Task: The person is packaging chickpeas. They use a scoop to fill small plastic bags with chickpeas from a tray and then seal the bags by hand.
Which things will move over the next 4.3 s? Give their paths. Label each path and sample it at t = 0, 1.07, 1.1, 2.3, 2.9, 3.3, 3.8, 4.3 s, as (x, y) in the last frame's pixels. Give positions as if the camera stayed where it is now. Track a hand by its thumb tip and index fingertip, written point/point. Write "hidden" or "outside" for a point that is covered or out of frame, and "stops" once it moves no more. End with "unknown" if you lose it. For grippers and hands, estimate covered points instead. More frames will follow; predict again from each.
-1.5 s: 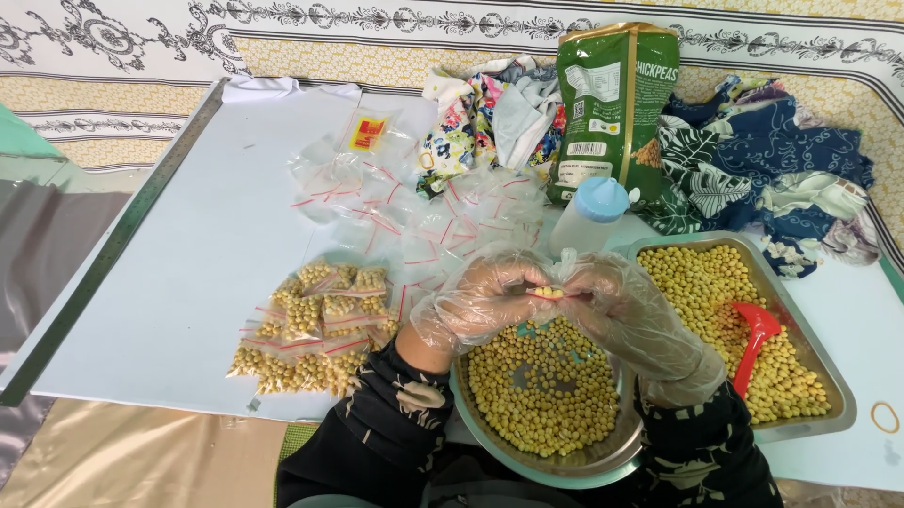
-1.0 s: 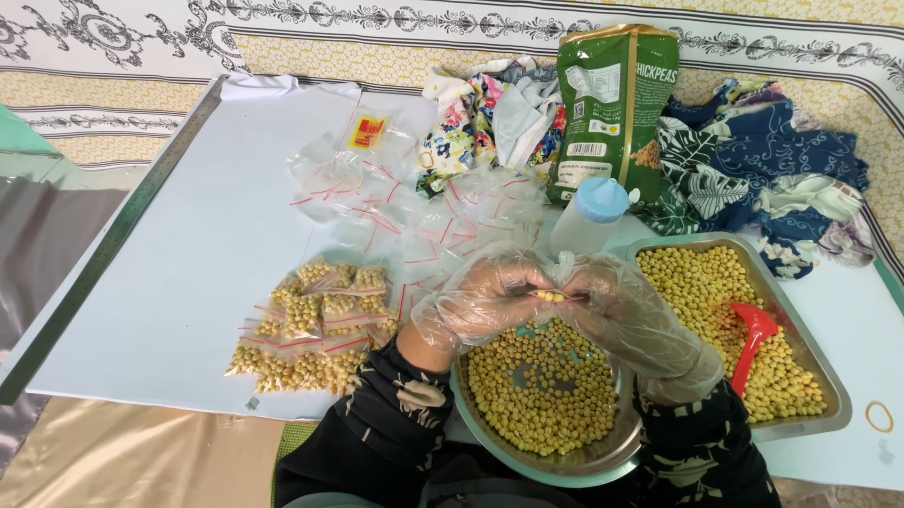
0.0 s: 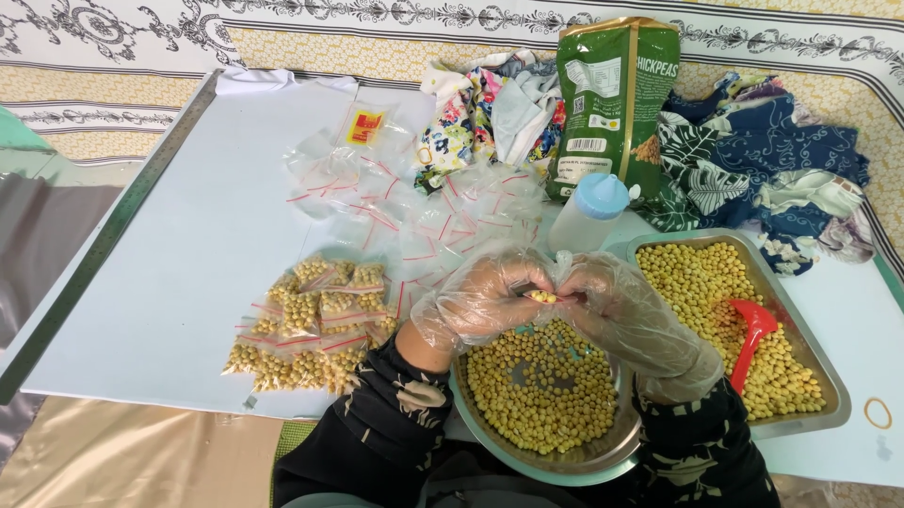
left hand: (550, 305)/(551, 288) (542, 295)/(546, 285) (542, 295)/(547, 285) (538, 290)/(545, 282) stops
right hand: (560, 302)/(561, 296) (565, 292)/(560, 299) (565, 292)/(560, 299) (562, 294)/(557, 294) (563, 286)/(570, 296) (563, 282)/(573, 287) stops

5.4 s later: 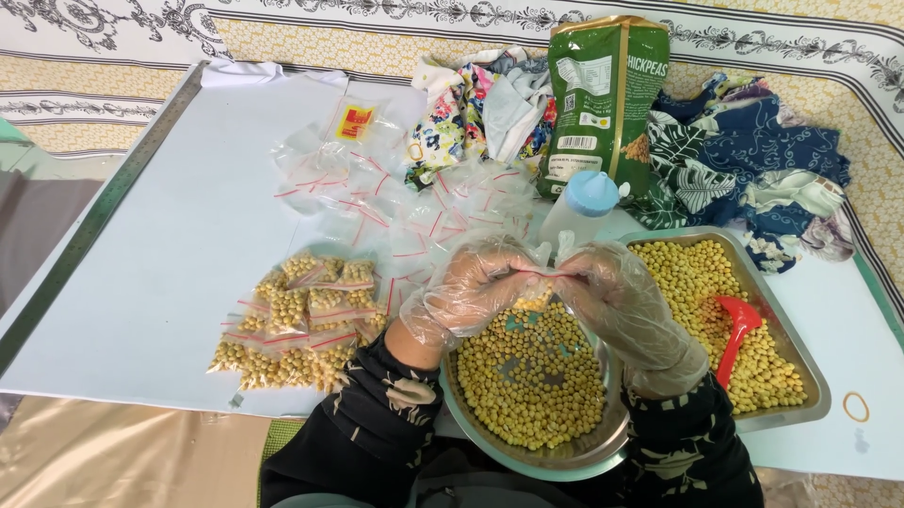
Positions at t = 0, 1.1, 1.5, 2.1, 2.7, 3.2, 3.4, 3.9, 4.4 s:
left hand: (530, 277)/(535, 270) (522, 271)/(523, 267) (520, 269)/(524, 265) (516, 265)/(520, 265) (517, 266)/(523, 267) (519, 270)/(524, 267) (518, 270)/(524, 267) (521, 275)/(527, 267) (525, 279)/(529, 272)

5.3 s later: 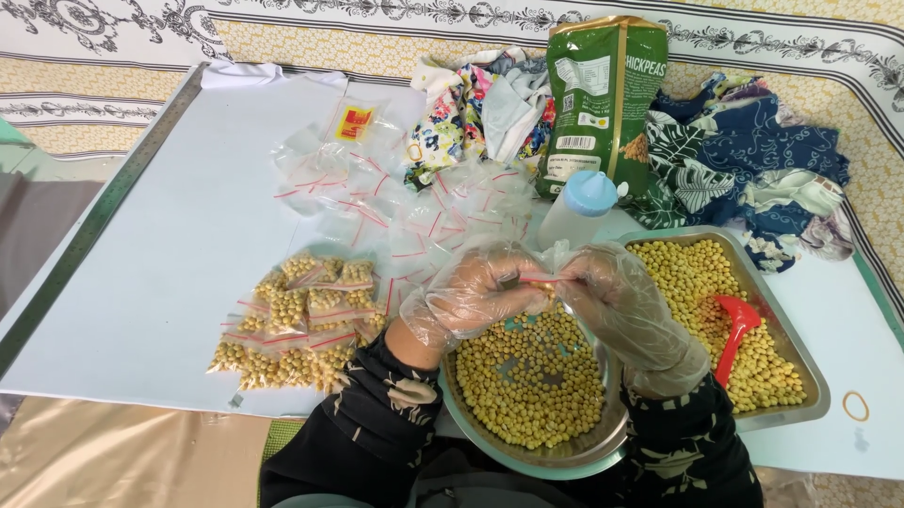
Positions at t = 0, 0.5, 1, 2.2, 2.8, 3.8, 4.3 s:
left hand: (532, 289)/(539, 277) (526, 282)/(532, 275) (533, 287)/(537, 289) (531, 274)/(532, 276) (525, 270)/(528, 270) (535, 317)/(552, 287) (539, 320)/(556, 289)

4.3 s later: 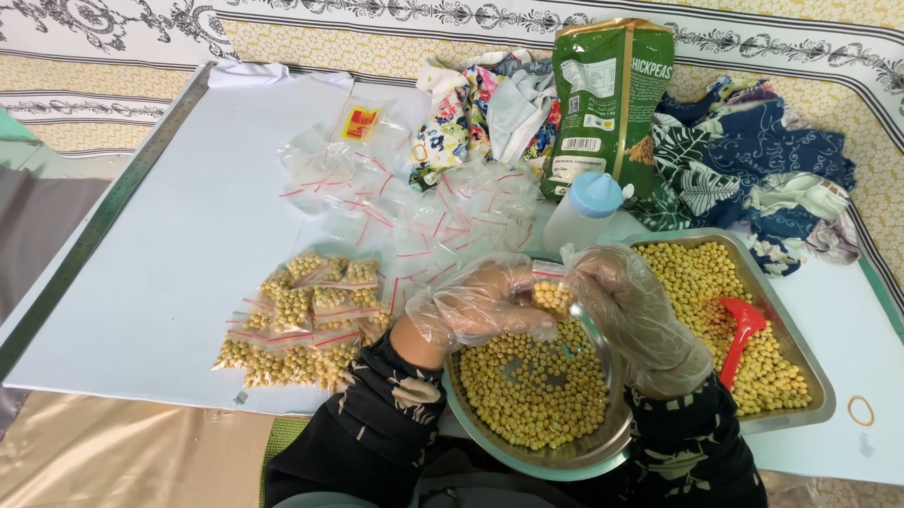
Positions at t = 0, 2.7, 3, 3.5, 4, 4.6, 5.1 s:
small zip bag filled with chickpeas: (551, 291) (433, 429) (346, 431) (296, 287) (261, 309) stops
left hand: (542, 319)/(559, 288) (441, 452)/(432, 426) (346, 452)/(337, 433) (235, 361)/(229, 340) (263, 332)/(251, 315) (344, 415)/(345, 399) (398, 430)/(391, 393)
right hand: (576, 267)/(574, 283) (525, 390)/(520, 370) (449, 371)/(441, 358) (352, 272)/(357, 263) (347, 290)/(341, 278) (388, 327)/(391, 315) (398, 322)/(398, 314)

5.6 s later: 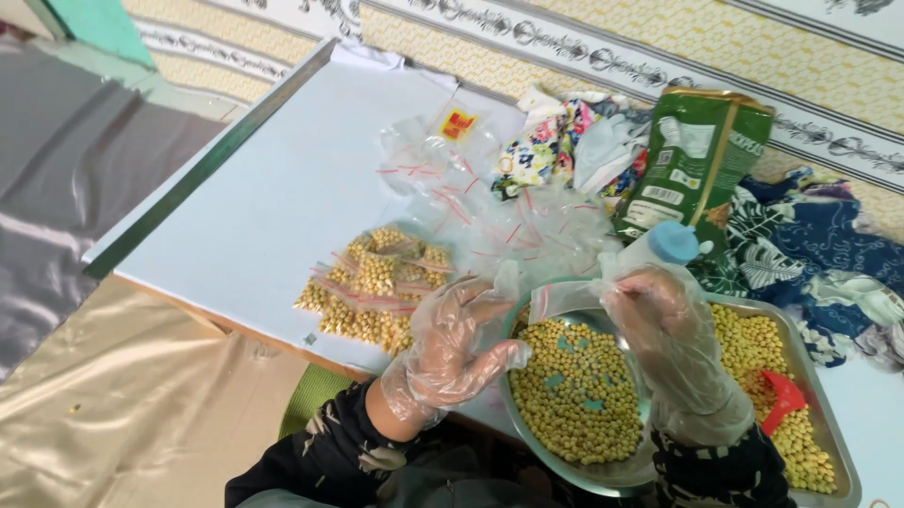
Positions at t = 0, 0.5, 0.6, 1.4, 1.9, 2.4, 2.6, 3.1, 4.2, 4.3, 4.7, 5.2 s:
empty clear zip bag with red strip: (566, 298) (632, 301) (637, 308) (613, 302) (624, 307) (624, 304) (624, 305) (622, 306) (626, 310) stops
left hand: (518, 348)/(512, 304) (654, 352)/(683, 267) (645, 358)/(673, 283) (644, 305)/(629, 277) (639, 339)/(649, 282) (638, 325)/(662, 276) (641, 326)/(659, 275) (640, 327)/(655, 281) (645, 319)/(652, 288) (646, 319)/(650, 289) (644, 319)/(659, 293) (643, 322)/(655, 297)
right hand: (609, 305)/(612, 297) (671, 306)/(657, 313) (662, 312)/(650, 322) (633, 317)/(615, 293) (638, 322)/(637, 320) (629, 305)/(637, 294) (627, 302)/(634, 293) (622, 320)/(629, 299) (632, 310)/(634, 301) stops

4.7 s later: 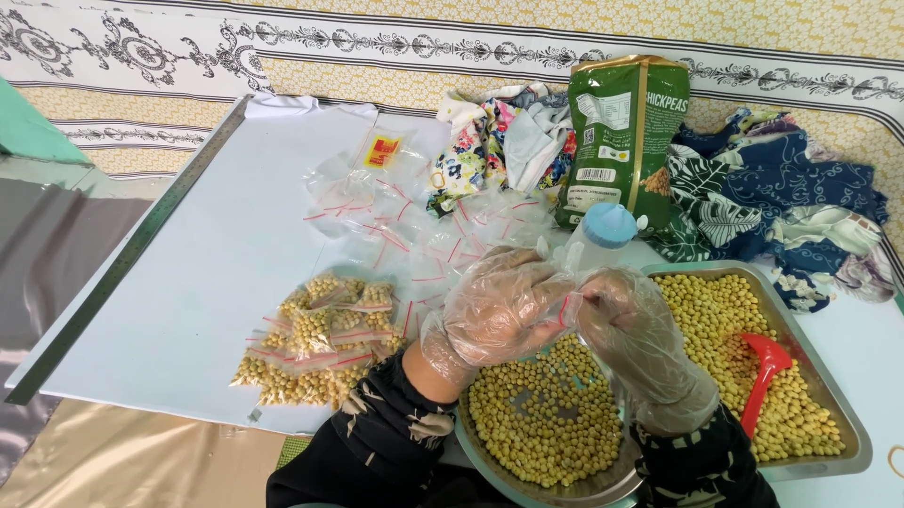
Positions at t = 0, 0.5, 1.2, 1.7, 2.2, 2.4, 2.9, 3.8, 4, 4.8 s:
empty clear zip bag with red strip: (561, 309) (561, 311) (556, 308) (559, 309) (557, 309) (564, 310) (571, 346) (514, 299) (510, 302) (528, 287)
left hand: (571, 316)/(581, 285) (571, 320)/(578, 291) (569, 320)/(570, 283) (579, 333)/(576, 281) (567, 323)/(577, 282) (567, 327)/(574, 286) (566, 362)/(588, 321) (494, 290)/(525, 253) (481, 292)/(529, 256) (529, 294)/(543, 259)
right hand: (575, 306)/(577, 287) (572, 302)/(575, 291) (569, 300)/(573, 294) (577, 300)/(578, 294) (579, 296)/(581, 286) (594, 291)/(594, 277) (601, 300)/(602, 291) (579, 296)/(580, 296) (568, 308)/(566, 307) (550, 459)/(533, 450)

